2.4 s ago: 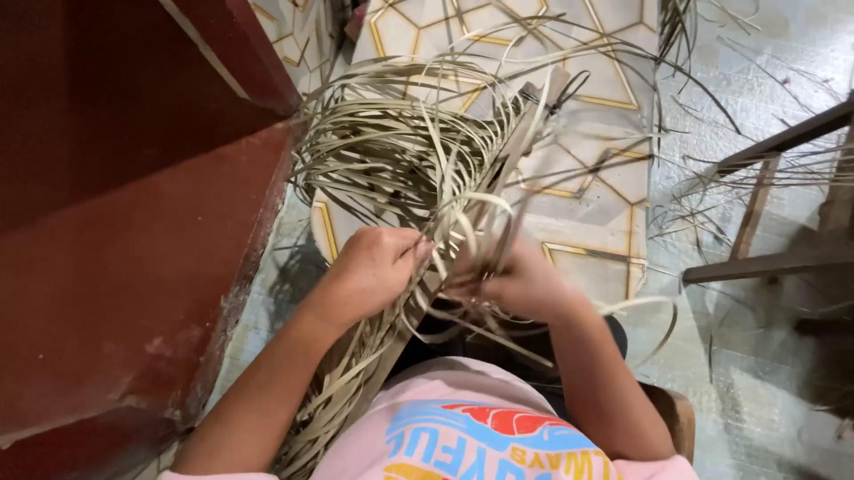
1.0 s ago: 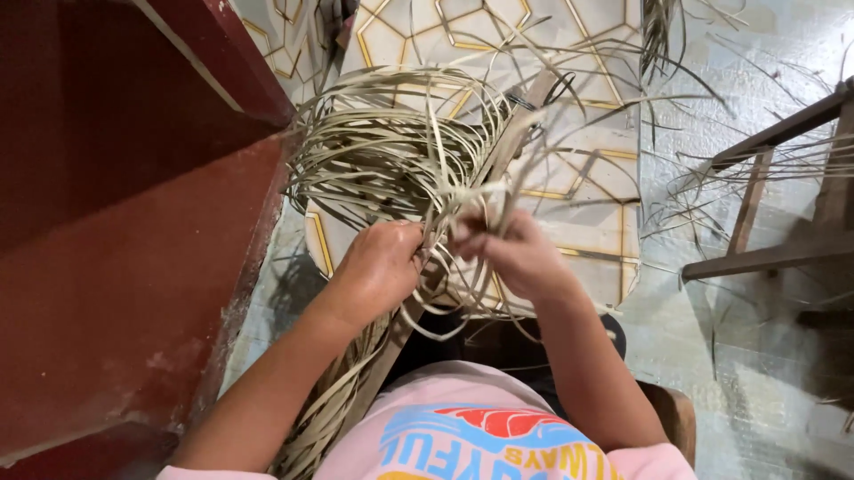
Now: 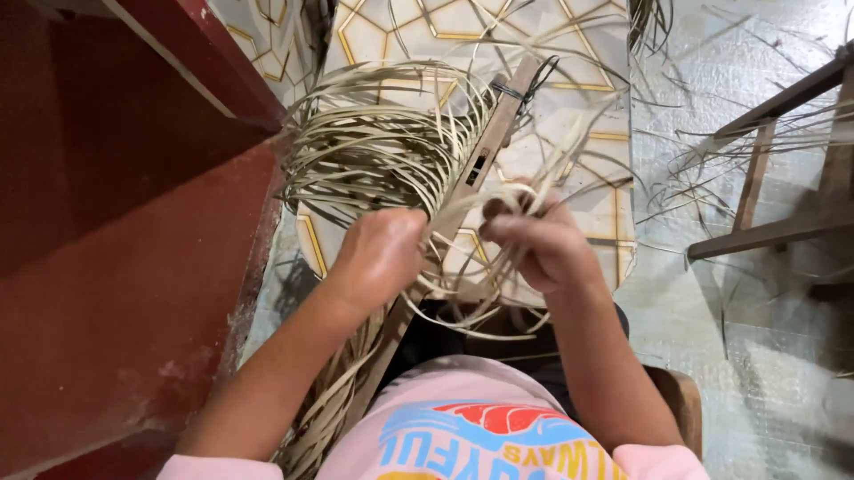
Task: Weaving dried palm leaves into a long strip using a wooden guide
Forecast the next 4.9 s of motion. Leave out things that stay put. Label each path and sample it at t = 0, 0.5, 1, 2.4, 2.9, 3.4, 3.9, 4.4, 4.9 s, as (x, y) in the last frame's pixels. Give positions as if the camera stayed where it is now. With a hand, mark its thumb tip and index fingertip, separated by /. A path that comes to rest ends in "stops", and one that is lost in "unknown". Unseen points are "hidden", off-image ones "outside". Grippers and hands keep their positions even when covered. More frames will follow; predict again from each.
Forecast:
woven dried palm leaf strip: (400, 213) (404, 209) (407, 208) (408, 198) (413, 194) (422, 190) (422, 189) (428, 182) (429, 181)
slotted wooden guide stick: (427, 253) (430, 256) (430, 255) (433, 242) (436, 241) (447, 239) (451, 238) (454, 236) (457, 233)
left hand: (410, 248)/(408, 250) (411, 247)/(407, 252) (423, 230)/(410, 248) (415, 229)/(413, 239) (434, 221)/(422, 233) (426, 219)/(424, 223) (442, 204)/(444, 204) (447, 211)/(450, 198) (446, 213)/(450, 184)
right hand: (494, 226)/(496, 204) (426, 212)/(427, 215) (471, 227)/(479, 214) (441, 192)/(455, 184) (455, 246)/(478, 254) (458, 205)/(457, 196) (447, 209)/(452, 204) (442, 201)/(449, 209) (445, 205)/(448, 195)

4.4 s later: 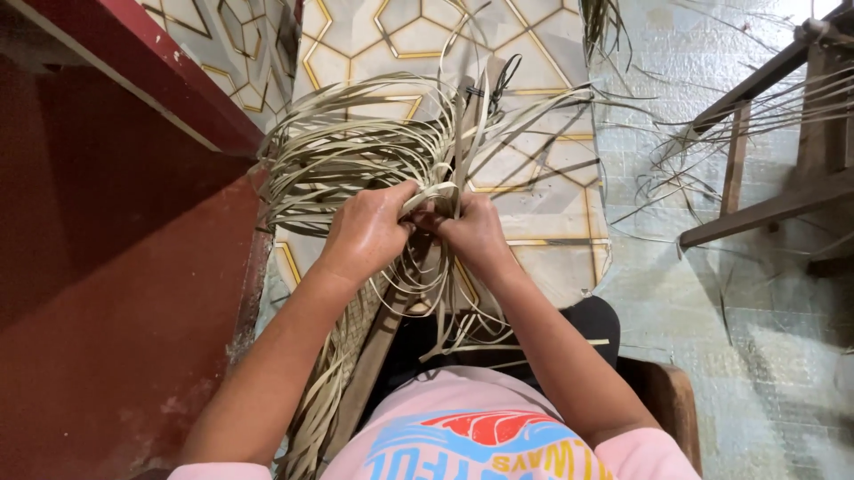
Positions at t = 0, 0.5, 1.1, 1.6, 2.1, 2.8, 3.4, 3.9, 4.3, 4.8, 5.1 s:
woven dried palm leaf strip: (391, 200) (391, 199) (391, 200) (390, 203) (388, 226) (381, 246) (374, 249) (361, 250) (358, 243) (368, 253) (346, 238)
slotted wooden guide stick: (418, 251) (417, 248) (414, 249) (411, 256) (414, 273) (404, 272) (404, 272) (404, 272) (403, 268) (414, 262) (395, 269)
left hand: (412, 226)/(414, 213) (409, 228)/(410, 200) (409, 230)/(399, 240) (410, 225)/(401, 231) (408, 253)/(404, 264) (412, 173)/(405, 174) (250, 68)/(244, 72) (425, 115)/(406, 93) (472, 291)/(445, 226) (441, 368)/(428, 324) (368, 278)/(353, 290)
right hand: (406, 217)/(414, 224) (410, 221)/(413, 210) (443, 194)/(447, 170) (512, 247)/(529, 219) (520, 248)/(515, 206) (496, 289)/(496, 298) (549, 267)/(563, 260) (490, 208)/(486, 185) (556, 164)/(530, 153) (445, 230)/(428, 217) (390, 234)/(377, 191)

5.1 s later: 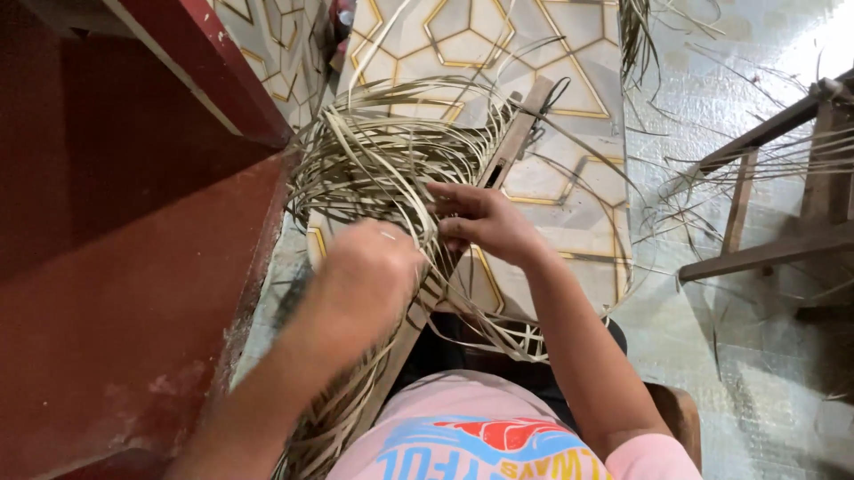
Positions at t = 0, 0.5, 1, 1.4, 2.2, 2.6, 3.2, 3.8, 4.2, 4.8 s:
woven dried palm leaf strip: (400, 227) (397, 244) (398, 251) (394, 241) (403, 230) stops
left hand: (423, 266)/(405, 277) (382, 257)/(378, 263) (317, 288)/(328, 293) (388, 258)/(385, 238) (415, 260)/(402, 273) stops
right hand: (439, 229)/(429, 186) (429, 239)/(424, 225) (425, 233)/(433, 235) (415, 182)/(416, 171) (447, 212)/(451, 213) (436, 220)/(434, 210) (445, 258)/(448, 226) (458, 245)/(454, 240) (457, 250)/(453, 244) (451, 219)/(448, 214)

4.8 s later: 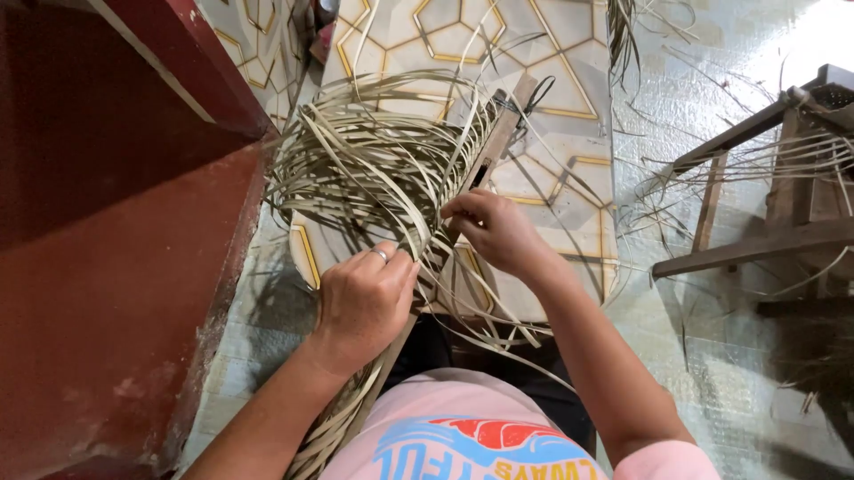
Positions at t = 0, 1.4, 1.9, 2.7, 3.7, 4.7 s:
woven dried palm leaf strip: (398, 233) (407, 207) (409, 230) (363, 243) (394, 231) (389, 232)
left hand: (417, 263)/(399, 283) (451, 240)/(453, 245) (432, 278)/(435, 286) (426, 280)/(418, 288) (391, 261)/(385, 271) (392, 253)/(392, 254)
right hand: (450, 220)/(446, 215) (446, 257)/(424, 270) (448, 233)/(441, 226) (367, 146)/(352, 109) (450, 237)/(455, 205) (398, 222)/(406, 219)

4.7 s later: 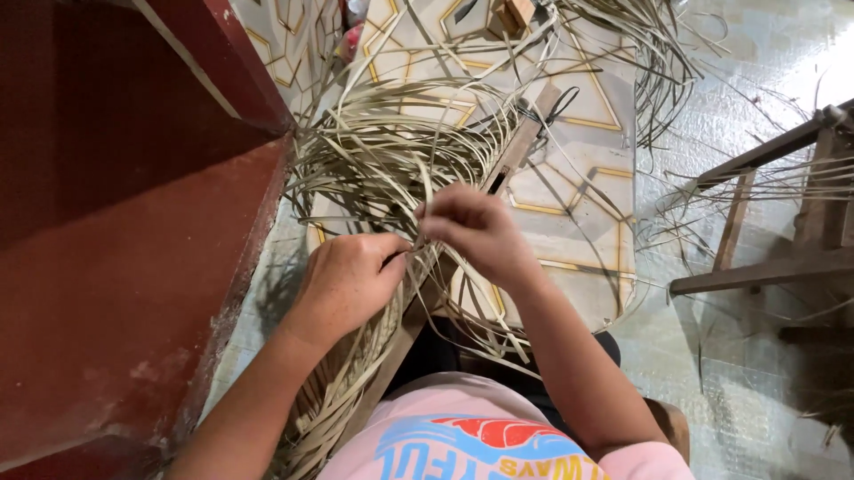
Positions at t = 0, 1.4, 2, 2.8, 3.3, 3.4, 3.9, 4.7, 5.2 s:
woven dried palm leaf strip: (403, 233) (422, 233) (419, 234) (416, 230) (422, 232) (421, 231) (415, 229) (423, 223) (422, 217)
left hand: (405, 254)/(405, 255) (405, 250)/(403, 260) (414, 254)/(405, 263) (416, 255)/(410, 253) (414, 257)/(409, 248) (416, 253)/(414, 236) (419, 256)/(421, 248) (430, 252)/(426, 253) (436, 252)/(421, 254)
right hand: (412, 224)/(420, 221) (464, 260)/(461, 247) (432, 268)/(433, 268) (421, 274)/(426, 276) (477, 208)/(476, 173) (468, 218)/(475, 170) (442, 234)/(452, 235) (444, 255)/(456, 263) (440, 221)/(443, 217)

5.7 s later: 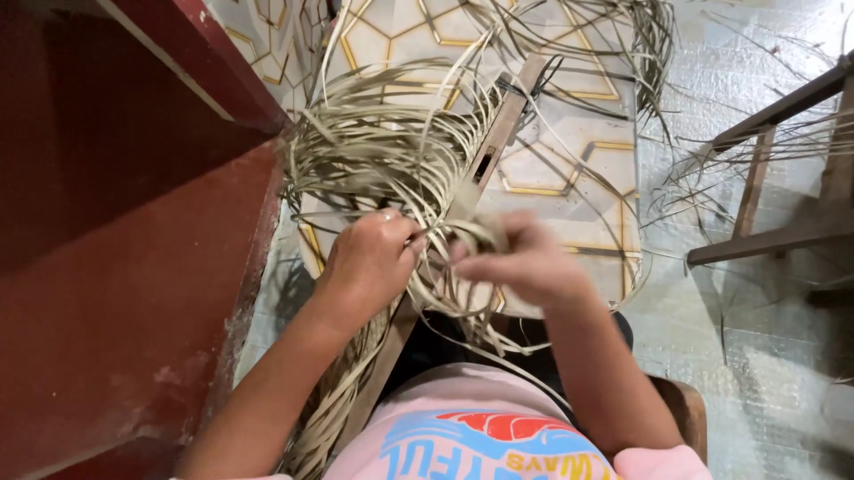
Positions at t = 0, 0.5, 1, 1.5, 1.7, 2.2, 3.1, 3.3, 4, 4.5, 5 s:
woven dried palm leaf strip: (403, 216) (406, 212) (406, 215) (408, 209) (409, 204) (408, 201) (407, 198) (410, 198) stops
left hand: (420, 242)/(409, 248) (416, 245)/(423, 245) (421, 244)/(409, 249) (430, 236)/(417, 242) (423, 234)/(414, 237) (417, 230)/(417, 230) (433, 236)/(419, 236) (436, 219)/(424, 235) (430, 229)/(438, 231) (430, 218)/(425, 224) (435, 221)/(424, 224)
right hand: (437, 274)/(443, 255) (447, 233)/(449, 231) (430, 215)/(437, 214) (468, 250)/(483, 224) (437, 249)/(454, 248) (439, 247)/(449, 249) (462, 201)/(465, 196) (461, 262)/(466, 250) (457, 212)/(463, 220) (461, 227)/(478, 171) (462, 176)/(483, 125)

